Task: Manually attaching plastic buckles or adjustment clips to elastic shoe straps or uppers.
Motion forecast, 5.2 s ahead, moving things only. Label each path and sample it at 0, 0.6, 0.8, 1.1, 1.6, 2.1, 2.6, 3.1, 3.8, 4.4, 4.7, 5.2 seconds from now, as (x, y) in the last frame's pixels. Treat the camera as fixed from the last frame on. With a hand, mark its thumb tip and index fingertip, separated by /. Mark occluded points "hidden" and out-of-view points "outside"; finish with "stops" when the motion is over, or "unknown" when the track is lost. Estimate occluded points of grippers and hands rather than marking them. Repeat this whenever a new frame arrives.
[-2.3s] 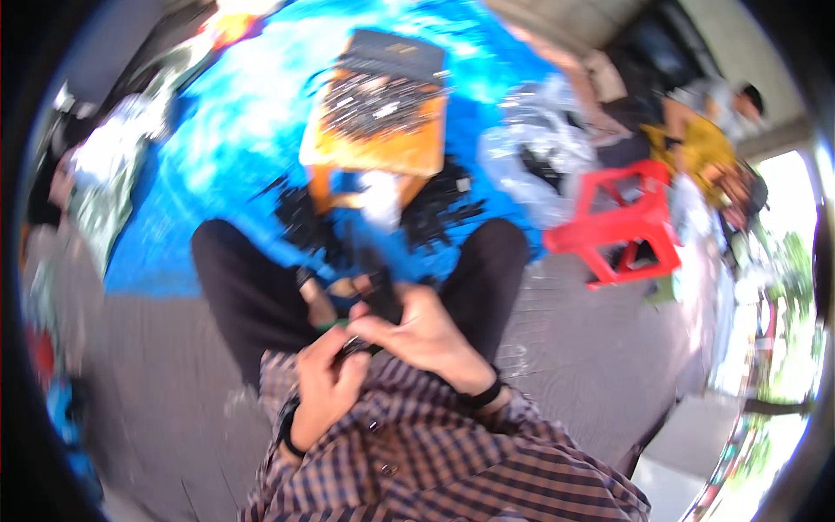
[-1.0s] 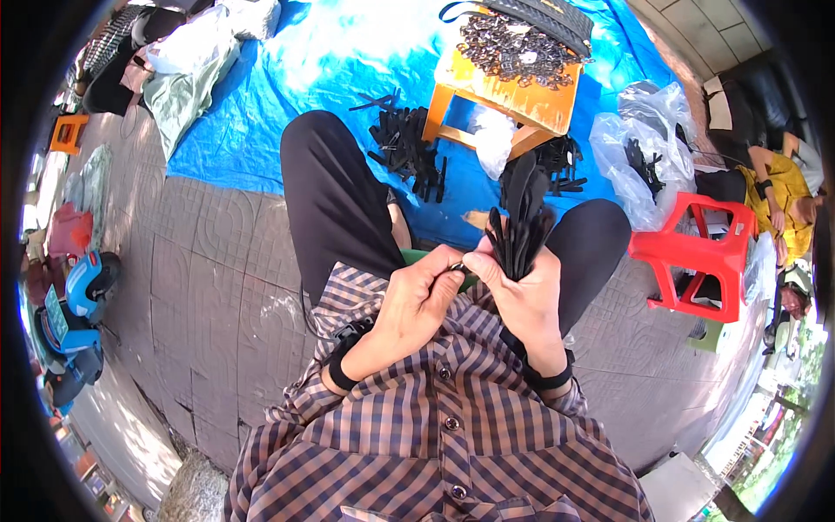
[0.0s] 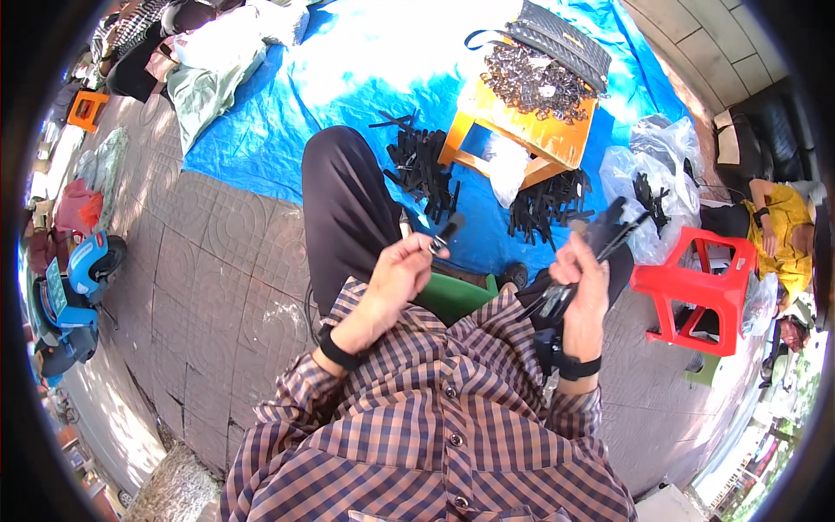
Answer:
bundle of black straps: (590, 251) (506, 218) (505, 210) (503, 241) (532, 234) (526, 233) (519, 248) (497, 238) (561, 99) (551, 173) (478, 238) (478, 253)
black strap with metal fitting: (446, 234) (459, 243) (454, 246) (435, 204) (410, 147) hidden hidden hidden hidden hidden hidden hidden
black strap with metal fitting: hidden hidden hidden hidden hidden hidden hidden (466, 261) (460, 252) (447, 221) (442, 254) (442, 237)
left hand: (432, 254)/(442, 262) (446, 257)/(448, 271) (445, 259)/(453, 270) (453, 261)/(460, 277) (420, 169)/(413, 151) (483, 265)/(478, 261) (478, 275)/(472, 267) (453, 287)/(443, 282) (441, 282)/(456, 258) (444, 254)/(454, 253) (452, 279)/(448, 272) (445, 267)/(447, 267)
right hand: (574, 235)/(575, 242) (476, 228)/(477, 230) (474, 230)/(476, 230) (482, 243)/(493, 234) (507, 237)/(502, 230) (511, 227)/(505, 217) (512, 232)/(501, 216) (484, 237)/(469, 229) (546, 120)/(566, 113) (524, 193)/(525, 196) (468, 276)/(470, 261) (466, 268)/(484, 248)

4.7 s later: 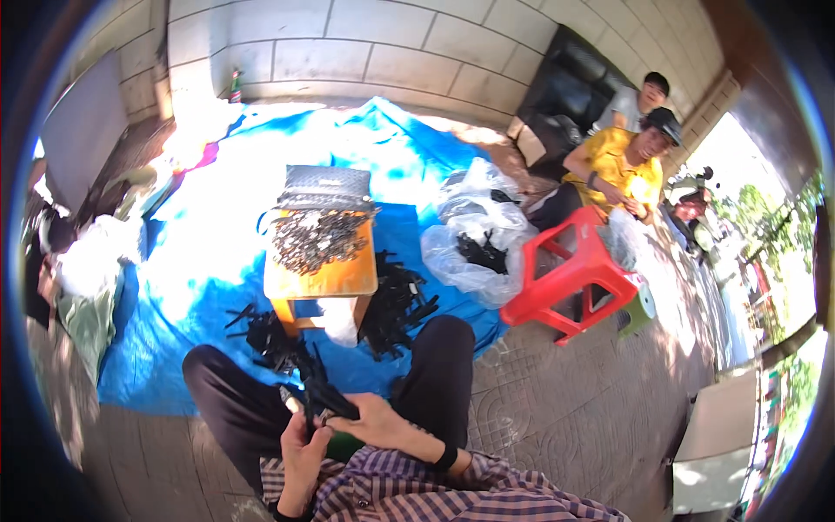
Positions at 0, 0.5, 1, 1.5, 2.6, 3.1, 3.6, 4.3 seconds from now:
bundle of black straps: (326, 391) (333, 402) (353, 395) (371, 360) (355, 379) (363, 373) (357, 387) (359, 385)
black strap with metal fitting: (309, 415) (301, 404) (302, 408) (331, 408) (339, 420) (337, 419) (330, 436) (331, 435)
small metal buckle: hidden hidden hidden (344, 390) (346, 409) (342, 417) (339, 426) (340, 426)
left hand: (327, 429)/(321, 426) (316, 423)/(317, 423) (302, 425)/(312, 419) (321, 426)/(323, 405) (330, 432)/(328, 406) (330, 429)/(334, 413) (338, 430)/(330, 430) (342, 435)/(328, 432)
right hand: (334, 422)/(332, 410) (329, 418)/(336, 395) (336, 410)/(340, 398) (352, 387)/(349, 378) (343, 407)/(340, 401) (348, 399)/(342, 392) (336, 413)/(335, 395) (338, 410)/(339, 389)

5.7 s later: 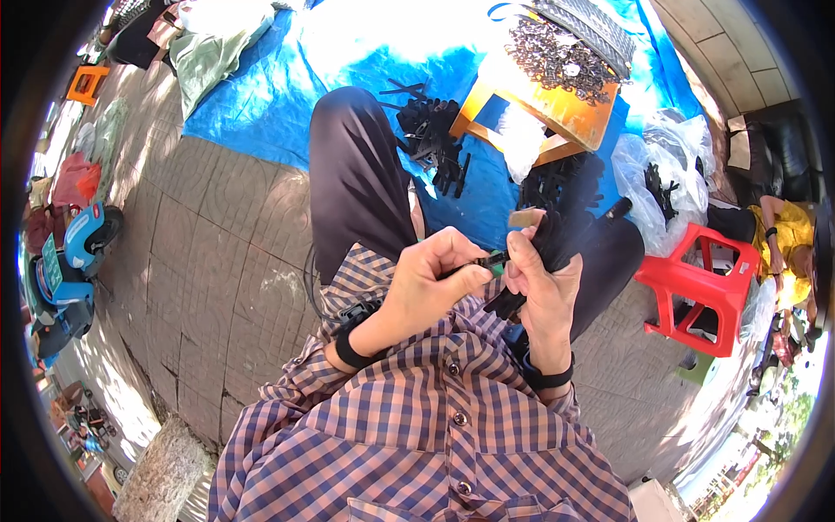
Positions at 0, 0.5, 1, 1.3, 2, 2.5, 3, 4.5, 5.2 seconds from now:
bundle of black straps: (558, 235) (552, 219) (551, 218) (546, 215) (539, 229) (546, 233) (539, 233) (540, 232) (532, 230)
black strap with metal fitting: (480, 264) (487, 262) (479, 272) (477, 276) (469, 278) (468, 280) (461, 278) (460, 277) (454, 274)
small metal buckle: hidden (480, 266) (479, 264) (483, 263) (473, 269) (470, 267) (460, 261) (459, 260) (454, 256)
left hand: (483, 268)/(481, 260) (483, 270)/(481, 254) (479, 268)/(480, 254) (474, 266)/(470, 263) (471, 269)/(468, 262) (466, 269)/(464, 262) (459, 262)/(462, 257) (457, 261)/(457, 256) (455, 256)/(451, 250)
right hand: (520, 237)/(526, 226) (502, 237)/(506, 224) (506, 236)/(505, 221) (500, 244)/(501, 223) (485, 256)/(493, 235) (491, 250)/(494, 235) (481, 250)/(481, 239) (483, 245)/(482, 238) (476, 244)/(475, 236)

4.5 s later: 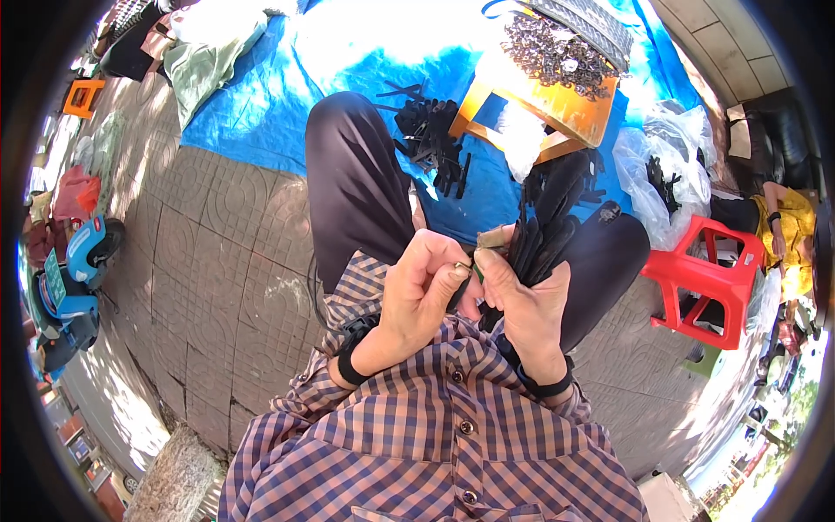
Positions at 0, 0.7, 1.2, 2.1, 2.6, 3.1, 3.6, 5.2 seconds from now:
bundle of black straps: (543, 235) (535, 233) (520, 225) (527, 218) (530, 218) (546, 229) (551, 249) (544, 224)
black strap with metal fitting: (463, 283) (457, 280) (461, 273) (449, 274) (448, 272) (462, 281) (482, 249) (507, 260)
small metal buckle: (462, 266) (456, 262) (460, 263) (445, 258) (442, 256) (459, 267) hidden (491, 270)
left hand: (460, 267)/(459, 261) (457, 262)/(453, 256) (458, 264)/(454, 256) (442, 260)/(441, 255) (444, 258)/(437, 250) (458, 265)/(449, 258) (456, 254)/(458, 251) (483, 278)/(478, 274)
right hand: (485, 251)/(484, 243) (478, 250)/(477, 241) (474, 248)/(472, 233) (467, 237)/(467, 231) (469, 239)/(469, 233) (489, 255)/(486, 250) (490, 257)/(493, 244) (503, 238)/(500, 223)

